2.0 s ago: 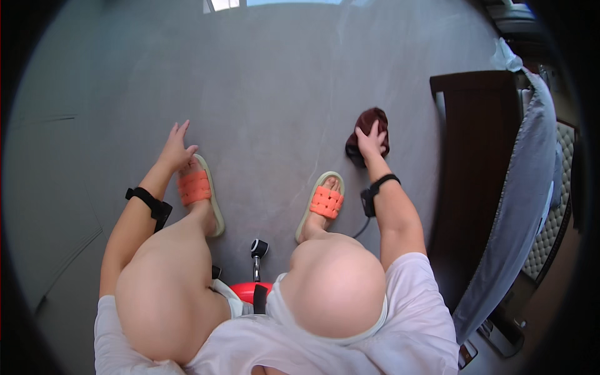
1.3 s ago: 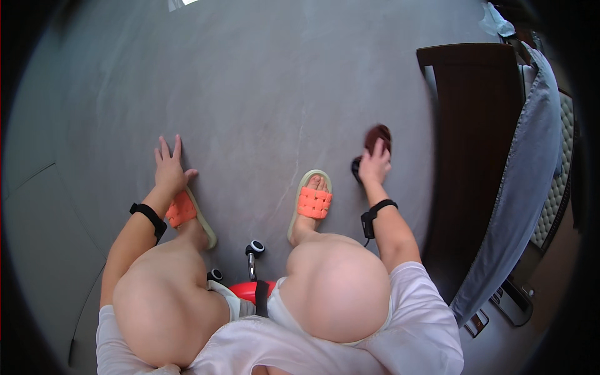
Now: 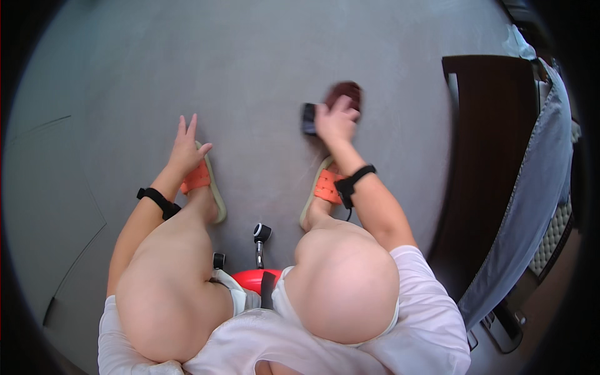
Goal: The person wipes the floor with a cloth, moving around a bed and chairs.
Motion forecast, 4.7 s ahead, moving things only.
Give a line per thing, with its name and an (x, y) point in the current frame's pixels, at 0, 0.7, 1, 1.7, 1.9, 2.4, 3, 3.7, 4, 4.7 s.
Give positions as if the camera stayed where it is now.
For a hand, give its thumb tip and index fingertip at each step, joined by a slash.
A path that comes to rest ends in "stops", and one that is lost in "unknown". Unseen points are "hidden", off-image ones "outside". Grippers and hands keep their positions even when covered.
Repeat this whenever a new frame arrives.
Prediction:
brown and dark gray cleaning cloth: (336, 105) (188, 93) (113, 127) (106, 175) (106, 133) (114, 168) (140, 238) (181, 262) (173, 259) (173, 259)
left hand: (209, 144)/(194, 111) (217, 117)/(225, 94) (145, 127)/(131, 117) (130, 161)/(116, 162) (144, 121)/(132, 113) (150, 170)/(143, 153) (166, 222)/(149, 212) (203, 242)/(186, 228) (196, 260)/(180, 248) (189, 293)/(175, 285)
right hand: (322, 107)/(349, 100) (277, 146)/(275, 114) (276, 145)/(275, 112) (276, 154)/(276, 112) (278, 153)/(278, 113) (266, 155)/(248, 126) (280, 167)/(280, 144) (348, 204)/(351, 184) (385, 243)/(392, 218) (274, 321)/(270, 303)

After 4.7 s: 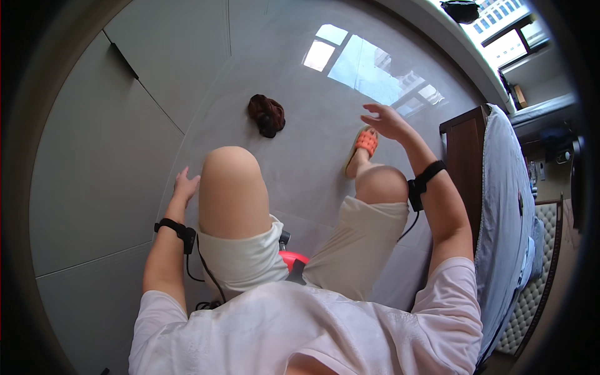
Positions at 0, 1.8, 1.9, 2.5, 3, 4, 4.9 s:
brown and dark gray cleaning cloth: (266, 114) (352, 131) (346, 133) (350, 127) (350, 126) (352, 129) (339, 145)
left hand: (203, 174)/(193, 163) (295, 129)/(292, 106) (300, 131)/(294, 106) unknown
right hand: (366, 117)/(367, 107) (343, 134)/(352, 126) (335, 137)/(339, 123) (346, 132)/(351, 121) (345, 131)/(350, 119) (348, 134)/(351, 123) (345, 159)/(337, 152)

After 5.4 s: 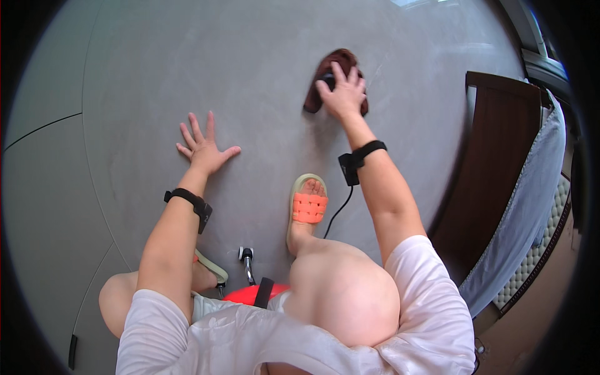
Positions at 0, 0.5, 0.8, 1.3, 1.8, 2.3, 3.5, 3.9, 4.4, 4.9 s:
brown and dark gray cleaning cloth: (336, 84) (350, 110) (247, 80) (323, 122) (231, 164) (227, 153) (129, 179) (134, 173) (234, 159) (153, 179)
right hand: (320, 82)/(334, 62) (346, 113)/(361, 94) (244, 91)/(235, 69) (326, 135)/(323, 111) (234, 172)/(215, 165) (244, 170)/(244, 141) (270, 168)/(268, 164) (272, 176)/(272, 173) stops

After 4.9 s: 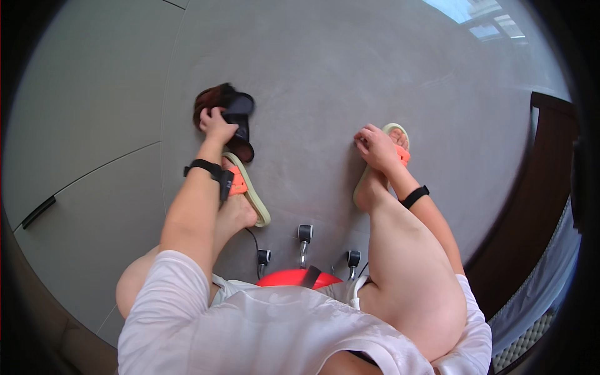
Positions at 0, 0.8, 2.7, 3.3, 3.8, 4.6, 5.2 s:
brown and dark gray cleaning cloth: (227, 116) (336, 141) stops
left hand: (235, 124)/(221, 107) (269, 124)/(278, 99) (283, 279)/(286, 276) (197, 317)/(199, 308) (213, 331)/(219, 327) (248, 329)/(255, 324) (256, 333)/(262, 322)
right hand: (360, 138)/(359, 137) (375, 121)/(376, 116) (262, 335)/(243, 332) (246, 335)/(239, 333) (259, 331)/(260, 324) (251, 338)/(253, 333) (247, 323)/(252, 312)

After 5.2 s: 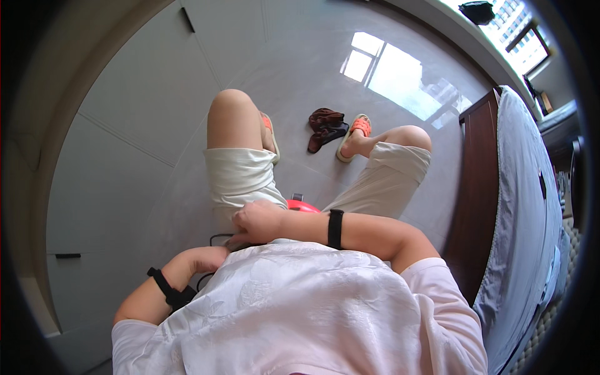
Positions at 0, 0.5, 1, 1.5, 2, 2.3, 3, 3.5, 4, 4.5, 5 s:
brown and dark gray cleaning cloth: (327, 128) (327, 128) (327, 128) (321, 132) (376, 152) (421, 194) (371, 160) (420, 184) (362, 132) (393, 135) (332, 139)
left hand: (241, 269)/(249, 266) (175, 175)/(183, 156) (349, 38)/(343, 41) (316, 132)/(314, 125) (347, 151)/(347, 148) (333, 154)/(337, 135) (326, 158)/(336, 130) (317, 155)/(308, 120) (315, 156)/(306, 120) (318, 157)/(308, 123) (297, 154)/(293, 124)
right hand: (239, 239)/(249, 225) (389, 103)/(400, 99) (402, 101)/(409, 102) (370, 163)/(373, 165) (386, 151)/(382, 144) (423, 200)/(428, 194) (362, 163)/(364, 148) (419, 174)/(430, 178) (359, 142)/(355, 126) (383, 136)/(394, 131) (332, 149)/(322, 139)

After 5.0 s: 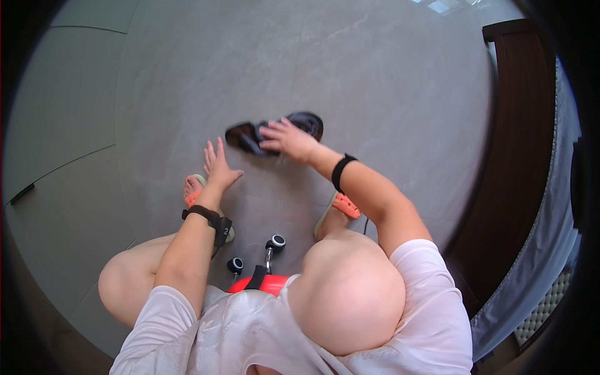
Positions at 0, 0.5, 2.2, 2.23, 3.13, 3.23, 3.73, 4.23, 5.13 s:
brown and dark gray cleaning cloth: (276, 134) (343, 115) (275, 185) (276, 185) (303, 169) (301, 174) (301, 223) (371, 235) (403, 236)
left hand: (241, 172)/(218, 135) (252, 194)/(235, 161) (251, 185)/(239, 144) (252, 185)/(239, 144) (259, 193)/(239, 155) (264, 196)/(240, 163) (260, 218)/(240, 195) (268, 219)/(252, 196) (294, 210)/(294, 179)
right hand: (281, 147)/(262, 141) (359, 136)/(355, 110) (299, 192)/(276, 190) (300, 192)/(275, 188) (317, 196)/(299, 183) (317, 196)/(293, 187) (327, 238)/(309, 211) (381, 260)/(391, 244) (398, 249)/(412, 244)

